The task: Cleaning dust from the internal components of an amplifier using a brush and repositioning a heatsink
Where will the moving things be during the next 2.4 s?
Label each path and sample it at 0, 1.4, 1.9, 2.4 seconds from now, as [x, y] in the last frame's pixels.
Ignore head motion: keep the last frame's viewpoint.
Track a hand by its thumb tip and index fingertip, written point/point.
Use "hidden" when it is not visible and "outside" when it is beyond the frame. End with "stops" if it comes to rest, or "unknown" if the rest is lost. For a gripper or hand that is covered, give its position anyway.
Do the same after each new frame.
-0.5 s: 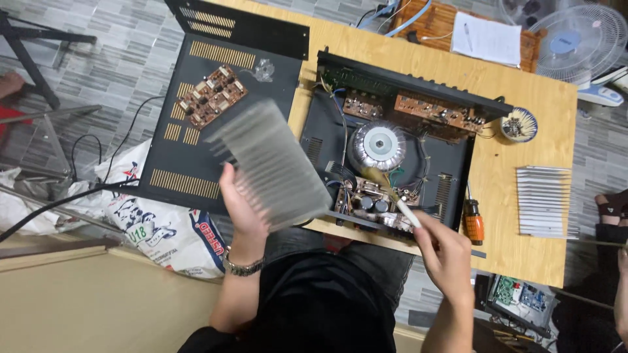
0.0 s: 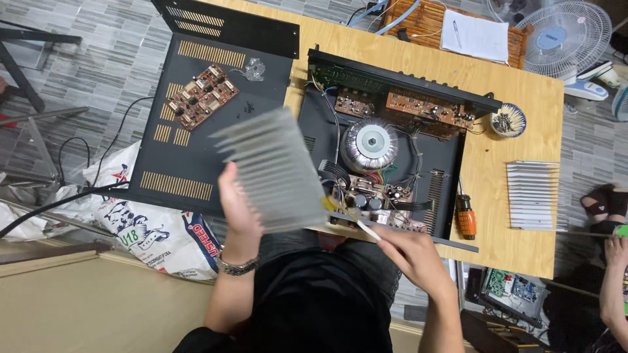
finned aluminum heatsink: [272, 171] [309, 164] [306, 170] [303, 172]
small brush with white handle: [353, 220] hidden [400, 169] [302, 184]
left hand: [233, 164]/[263, 150] [241, 152]/[275, 156] [248, 166]/[272, 141] [256, 169]/[297, 150]

